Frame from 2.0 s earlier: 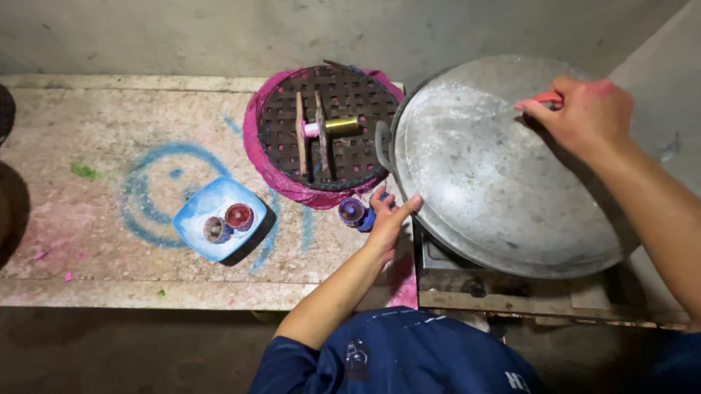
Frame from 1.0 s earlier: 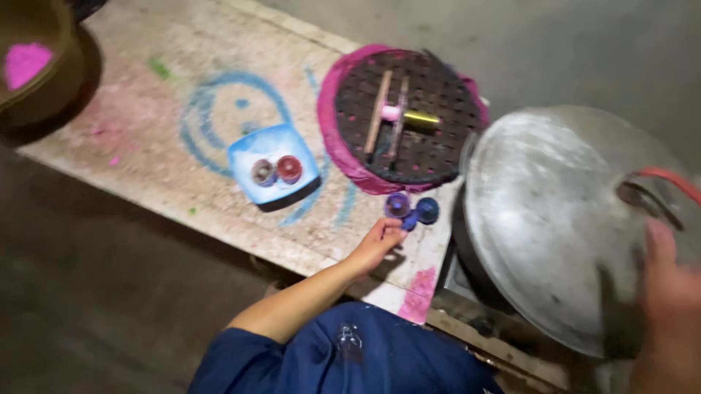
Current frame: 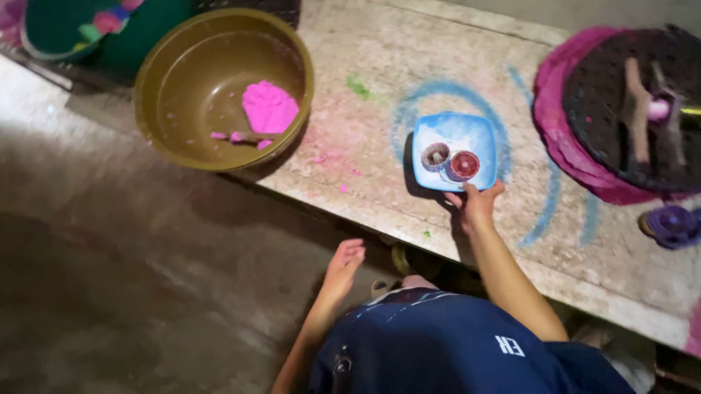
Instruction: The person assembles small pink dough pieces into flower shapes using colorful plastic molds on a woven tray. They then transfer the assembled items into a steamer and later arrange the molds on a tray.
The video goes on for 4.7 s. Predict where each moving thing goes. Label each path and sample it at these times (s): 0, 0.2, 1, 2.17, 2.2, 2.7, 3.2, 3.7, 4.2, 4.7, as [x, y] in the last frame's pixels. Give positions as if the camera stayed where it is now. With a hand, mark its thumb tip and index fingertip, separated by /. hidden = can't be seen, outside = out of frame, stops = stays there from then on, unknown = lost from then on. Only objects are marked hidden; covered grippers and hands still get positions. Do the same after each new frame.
blue square dish with two molds: [453, 152] [440, 145] [523, 164] [523, 164] [523, 164] [523, 164] [523, 164] [523, 164] hidden hidden
green plastic basin: [99, 24] [99, 24] [99, 24] outside outside outside outside outside outside outside
round woven tray with red and white loops: [257, 7] [257, 7] [257, 7] [341, 68] [347, 62] [503, 9] [543, 138] [532, 130] [410, 91] [353, 84]
left hand: [364, 253]/[363, 241] [353, 227]/[351, 216] [171, 117]/[180, 126] [122, 133]/[129, 119] [124, 130]/[129, 115] [174, 61]/[190, 57] [339, 57]/[345, 55] [309, 49]/[310, 51] [325, 118]/[330, 121] [291, 114]/[278, 92]
right hand: [466, 185]/[490, 173] [449, 177]/[472, 175] [416, 96]/[410, 103] [369, 98]/[370, 101] [368, 93]/[369, 93] [536, 63]/[563, 58] [550, 256]/[564, 252] [519, 230]/[547, 226] [418, 178]/[434, 165] [339, 167]/[344, 159]

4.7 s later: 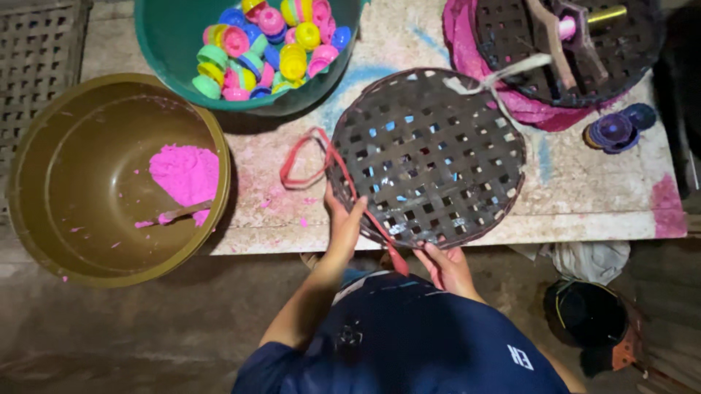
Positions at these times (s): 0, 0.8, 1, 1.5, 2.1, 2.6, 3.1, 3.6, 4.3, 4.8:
round woven tray with red and white loops: [427, 159] [561, 158] [561, 158] [561, 158] [561, 158] [561, 158] [491, 125] [500, 153] stops
pink plastic mold: hidden hidden hidden hidden hidden hidden [435, 90] [443, 105] [432, 106] [438, 102]
yellow plastic mold: hidden hidden hidden hidden hidden hidden hidden [414, 115] [411, 122] [415, 129]
left hand: [355, 200]/[332, 179] [353, 120]/[368, 82] [386, 58]/[396, 33] [426, 68]/[396, 34] [431, 19]/outside [463, 144]/[468, 96] [403, 158]/[383, 113] [403, 176]/[386, 154] [394, 121]/[388, 102] [406, 110]/[403, 100]
right hand: [429, 247]/[429, 233] [498, 127]/[487, 117] [504, 37]/[507, 26] [463, 46]/[488, 23] outside [500, 130]/[502, 98] [462, 118]/[451, 83] [448, 100]/[437, 79] [444, 88]/[448, 79] [478, 80]/[474, 72]

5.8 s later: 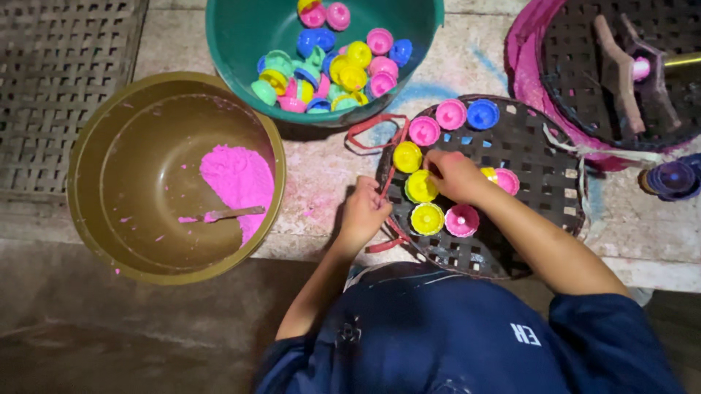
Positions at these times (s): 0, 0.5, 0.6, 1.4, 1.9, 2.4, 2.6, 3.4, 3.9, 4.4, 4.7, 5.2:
golden yellow plastic mold: hidden hidden hidden [491, 118] [643, 84] [541, 123] stops
pink plastic mold: [505, 182] [505, 182] [505, 182] [505, 182] [505, 182] [505, 182] [513, 182] [549, 148] stops
yellow plastic mold: [407, 156] [407, 156] [407, 156] [407, 156] [407, 156] [407, 156] [407, 156] [407, 156] [407, 156] [416, 164] [419, 162] [429, 174]
yellow plastic mold: [422, 186] [427, 152] [451, 173] stops
mint green plastic mold: hidden [450, 188] [450, 188] [450, 188] [450, 188] [450, 188] [450, 188] [445, 194] [474, 171] [491, 183] stops
pink plastic mold: [461, 220] [461, 220] [461, 220] [461, 220] [461, 220] [461, 220] [461, 220] [461, 220] [461, 220] [500, 213] [515, 163] [518, 189]
mint green plastic mold: hidden [405, 184] [405, 184] hidden hidden hidden hidden hidden [403, 191] [420, 196] stops
left hand: [386, 204]/[377, 189] [350, 229]/[349, 231] [344, 229]/[338, 225] [442, 149]/[429, 114] [498, 150]/[483, 101] [520, 154]/[520, 104] [522, 154]/[523, 108] [439, 207]/[436, 184] [451, 228]/[440, 188] [417, 178]/[409, 141] [409, 176]/[407, 140] [404, 193]/[398, 177]
right hand: [425, 179]/[426, 167] [449, 145]/[447, 132] [465, 138]/[458, 120] [453, 147]/[467, 116] [515, 132]/[547, 101] [548, 145]/[552, 131] [541, 175]/[538, 169] [481, 171]/[483, 161] [481, 168]/[481, 161] [515, 206]/[515, 200] [528, 163]/[529, 156] [438, 241]/[429, 226]

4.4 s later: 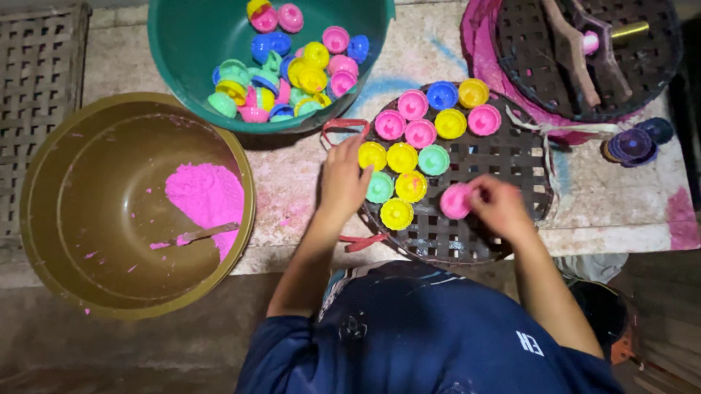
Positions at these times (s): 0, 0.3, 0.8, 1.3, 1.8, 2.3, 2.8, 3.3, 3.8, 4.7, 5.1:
yellow plastic mold: [372, 156] [370, 154] [403, 134] stops
pink plastic mold: [457, 200] [466, 149] [486, 147] stops
mint green plastic mold: [379, 187] [379, 187] [374, 185] [360, 175] stops
yellow plastic mold: [396, 213] [396, 213] [395, 210] [383, 209] [385, 199] stops
blue plastic mold: hidden hidden hidden hidden hidden hidden hidden [435, 159] [383, 226] [408, 224] [408, 224]
blue plastic mold: hidden hidden hidden hidden hidden hidden hidden [443, 159] [401, 221] [434, 240] [434, 240]
blue plastic mold: hidden hidden hidden hidden hidden hidden hidden [444, 154] [402, 217] [445, 200] [445, 200]
pink plastic mold: hidden hidden hidden hidden hidden hidden hidden [459, 153] [418, 215] [454, 180] [460, 180]
yellow plastic mold: hidden hidden hidden hidden hidden hidden hidden hidden [306, 68] [390, 161] [434, 185]
left hand: [373, 171]/[362, 134] [366, 169]/[361, 133] [361, 187]/[354, 171] [373, 161]/[360, 129] [386, 156]/[380, 117] [352, 123]/[358, 95] [352, 140]/[362, 121] [305, 93]/[297, 83] [291, 81]/[296, 70] [374, 175]/[381, 159] [419, 188]/[428, 176]
right hand: [472, 193]/[471, 186] [482, 150]/[483, 142] [397, 232]/[387, 217] [381, 220]/[375, 210] [402, 207]/[399, 192] [406, 118]/[395, 107] [392, 141]/[383, 122] [447, 141]/[429, 142] [410, 205]/[402, 197] [460, 179]/[459, 167] [450, 181]/[443, 166]

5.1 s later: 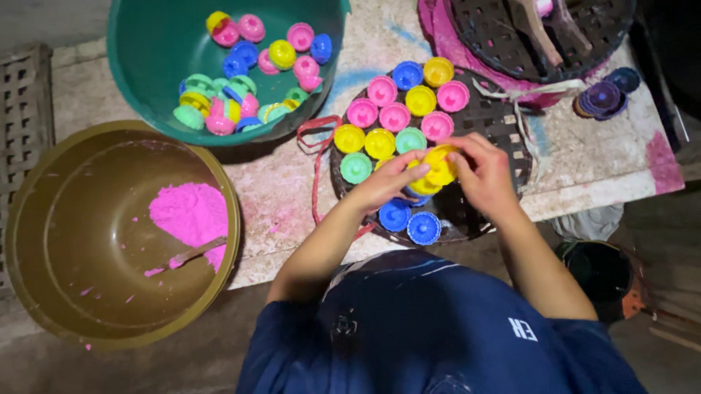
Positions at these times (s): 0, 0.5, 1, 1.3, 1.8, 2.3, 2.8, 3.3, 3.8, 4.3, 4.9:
pink plastic mold: [463, 154] [471, 146] [481, 137] stops
yellow plastic mold: [440, 164] [480, 158] [575, 123] [595, 109] [531, 78] stops
blue plastic mold: hidden [445, 174] [520, 148] [520, 148] [547, 129] [487, 127] stops
yellow plastic mold: hidden hidden hidden hidden hidden hidden outside [533, 62] [503, 52] [540, 56] [540, 56]
mint green plastic mold: hidden hidden hidden hidden hidden hidden hidden [481, 95] [497, 62] [502, 84] [555, 84]
light pink plastic mold: hidden hidden hidden hidden hidden hidden [360, 33] [422, 142] [411, 147] [410, 142] [461, 158]
blue plastic mold: hidden hidden hidden hidden hidden hidden outside [432, 100] [417, 109] [416, 101] [478, 121]
left hand: [425, 169]/[432, 157] [454, 199]/[464, 141] [471, 175]/[477, 133] [412, 83]/[411, 43] [325, 79]/[309, 33] [305, 84]/[303, 36] [351, 11]/outside [430, 136]/[431, 102] [416, 141]/[414, 111] [414, 136]/[415, 105] [468, 155]/[469, 114]
right hand: [457, 160]/[449, 145] [474, 169]/[469, 159] [536, 138]/[537, 131] [554, 128]/[559, 118] [543, 143]/[550, 135] [560, 138]/[566, 129] [479, 98]/[492, 69] [476, 111]/[477, 83] [498, 64]/[498, 55] [509, 85]/[512, 75] [474, 148]/[467, 142]

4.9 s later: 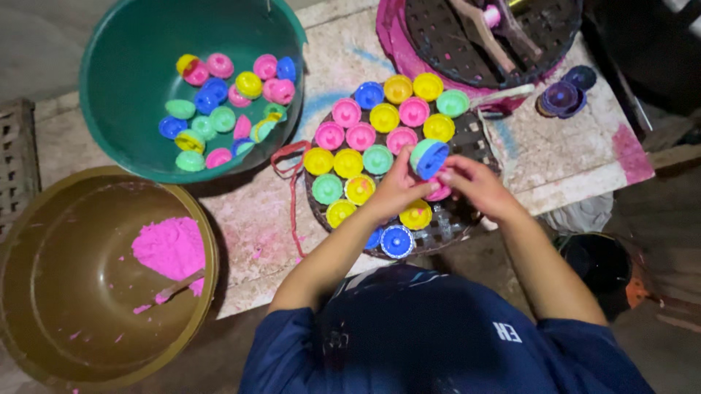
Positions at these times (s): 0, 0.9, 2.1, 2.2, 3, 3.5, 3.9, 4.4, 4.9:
light pink plastic mold: [437, 186] [495, 187] stops
bright pink plastic mold: hidden [449, 184] [532, 175] [532, 175] [532, 175] [532, 175] [532, 175] [532, 175] [566, 121]
mint green plastic mold: [422, 154] hidden [541, 142] stops
blue plastic mold: [433, 161] [409, 165] [540, 124] [538, 124] [544, 111] [546, 118] stops
left hand: [438, 187]/[428, 149] [404, 164]/[400, 148] [500, 204]/[489, 154] [499, 204]/[488, 156] [487, 215]/[485, 166] [484, 219]/[474, 168] [398, 202]/[368, 154] [318, 95]/[314, 72] [342, 89]/[341, 64]
right hand: [444, 177]/[436, 172] [456, 172]/[456, 167] [531, 121]/[532, 110] [527, 119]/[528, 109] [519, 120]/[528, 97] [455, 129]/[463, 87] [449, 134]/[452, 93] [489, 138]/[512, 97] [549, 175]/[572, 148]

